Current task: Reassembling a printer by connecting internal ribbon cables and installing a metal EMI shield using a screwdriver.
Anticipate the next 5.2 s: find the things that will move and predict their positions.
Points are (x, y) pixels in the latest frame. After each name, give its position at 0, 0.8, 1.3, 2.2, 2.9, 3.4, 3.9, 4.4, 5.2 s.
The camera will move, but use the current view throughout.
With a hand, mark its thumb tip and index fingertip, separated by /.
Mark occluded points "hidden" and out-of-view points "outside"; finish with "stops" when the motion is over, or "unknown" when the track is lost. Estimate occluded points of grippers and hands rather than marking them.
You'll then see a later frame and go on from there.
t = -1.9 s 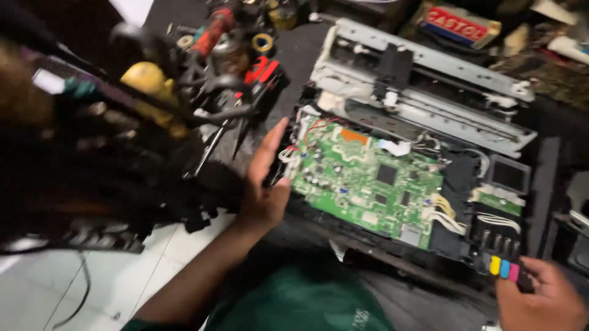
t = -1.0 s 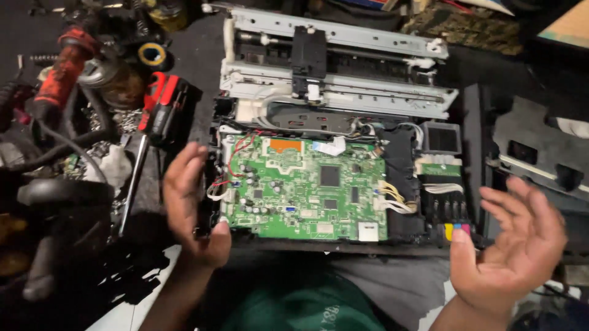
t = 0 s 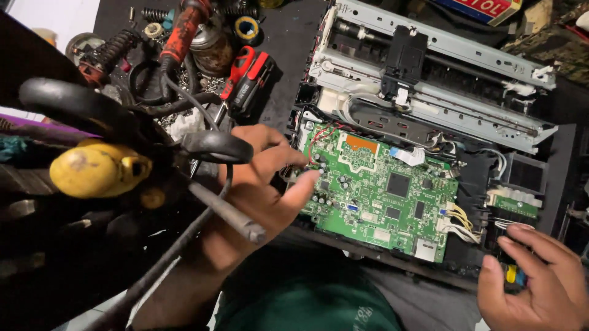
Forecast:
left hand: (315, 174)/(300, 162) (312, 159)/(307, 158) (313, 159)/(305, 157) (308, 161)/(304, 162) (310, 167)/(303, 170) (303, 173)/(301, 162) (304, 166)/(295, 162) stops
right hand: (482, 259)/(499, 235) (483, 246)/(491, 238) (485, 247)/(493, 239) (481, 245)/(488, 238) (479, 245)/(486, 239) stops

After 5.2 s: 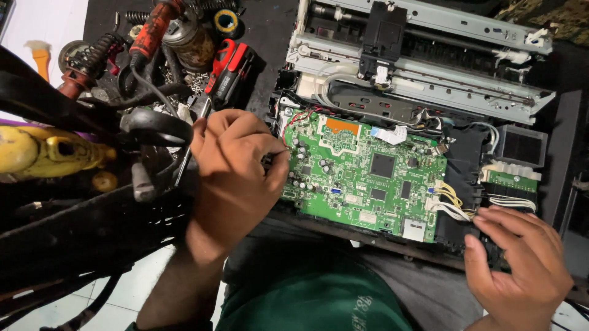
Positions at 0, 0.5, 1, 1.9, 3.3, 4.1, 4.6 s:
left hand: (282, 149)/(277, 160) (259, 155)/(256, 148) (280, 165)/(280, 161) (282, 169)/(284, 160) (283, 162)/(283, 166) (285, 170)/(284, 150) (261, 181)/(260, 169)
right hand: (473, 228)/(479, 220) (474, 230)/(482, 222) (469, 227)/(475, 218) (470, 228)/(475, 219) (468, 228)/(475, 220) (483, 245)/(488, 228) (279, 170)/(266, 164)

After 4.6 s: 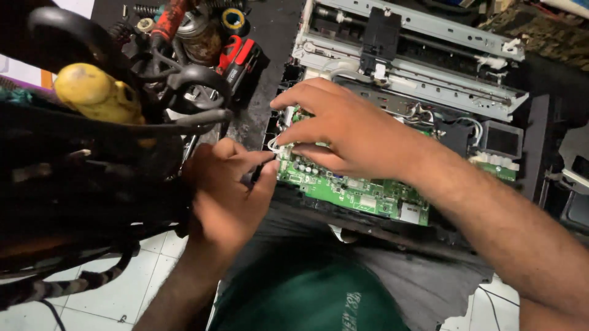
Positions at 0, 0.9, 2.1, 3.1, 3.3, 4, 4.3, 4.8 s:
left hand: (273, 164)/(270, 155) (277, 169)/(282, 161) (289, 161)/(277, 164) (269, 154)/(245, 128) (266, 153)/(246, 128) (257, 168)/(252, 142) (255, 168)/(256, 142) (255, 162)/(262, 143)
right hand: (292, 152)/(281, 145) (292, 155)/(281, 150) (314, 156)/(294, 157) (299, 142)/(290, 147) (314, 140)/(293, 137) (317, 119)/(289, 104) (305, 118)/(299, 112) (314, 98)/(305, 106)

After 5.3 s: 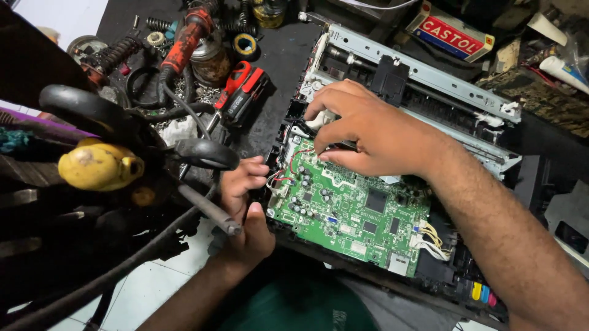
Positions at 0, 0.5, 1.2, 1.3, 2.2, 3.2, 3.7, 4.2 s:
right hand: (320, 157)/(322, 159) (309, 157)/(303, 159) (319, 159)/(315, 158) (317, 161)/(316, 161) (328, 162)/(327, 168) unknown

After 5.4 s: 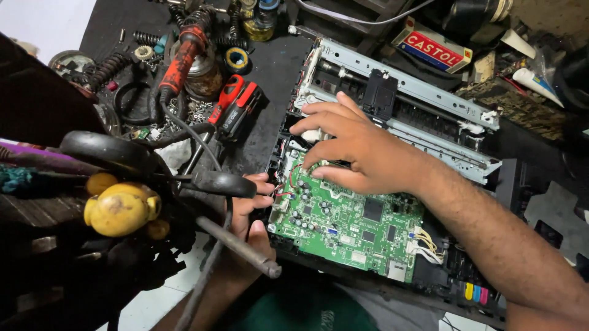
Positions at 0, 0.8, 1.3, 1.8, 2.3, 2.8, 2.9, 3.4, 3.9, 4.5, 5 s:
left hand: (256, 222)/(269, 205) (255, 223)/(269, 205) (257, 221)/(272, 204) (256, 220)/(272, 201) (259, 198)/(278, 183) (259, 200)/(276, 183) (260, 202)/(275, 183) (258, 200)/(275, 182) (260, 201)/(275, 183) (258, 200)/(275, 183) (262, 202)/(273, 176)
right hand: (316, 171)/(307, 174) (322, 172)/(321, 176) (323, 176)/(316, 176) (325, 175)/(325, 179) (324, 162)/(323, 163) (322, 165)/(319, 163) (323, 165)/(320, 163) (325, 162)/(327, 163) (329, 158)/(326, 165) (331, 159)/(322, 166) (368, 211)/(349, 176)

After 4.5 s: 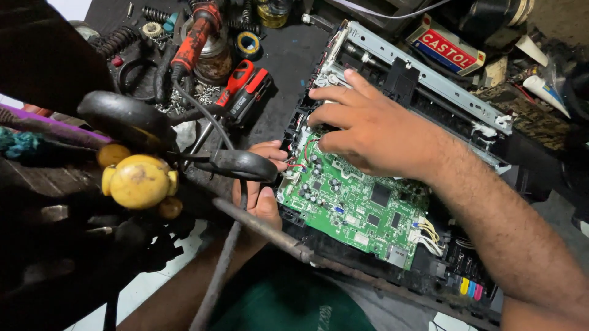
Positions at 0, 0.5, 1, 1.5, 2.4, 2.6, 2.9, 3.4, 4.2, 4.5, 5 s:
open printer chassis with green circuit board: (395, 171) (399, 173) (405, 177) (408, 187) (391, 180) (394, 181) (383, 170) (378, 169) (391, 178) (386, 178) (385, 178)
left hand: (268, 186)/(285, 170) (273, 188)/(283, 163) (276, 199)/(287, 153) (275, 201)/(299, 166) (269, 221)/(294, 183) (275, 216)/(291, 185) (231, 166)/(244, 138) (231, 150)/(244, 137) (302, 231)/(295, 157) (293, 229)/(294, 158) (297, 228)/(291, 158)
right hand: (342, 150)/(333, 156) (378, 204)/(363, 166) outside/(554, 330) (445, 321)/(500, 303) outside/(521, 298) (486, 326)/(529, 300) outside/(541, 312) (482, 312)/(510, 287) (453, 299)/(491, 279) (454, 296)/(489, 279) (455, 298)/(493, 283)

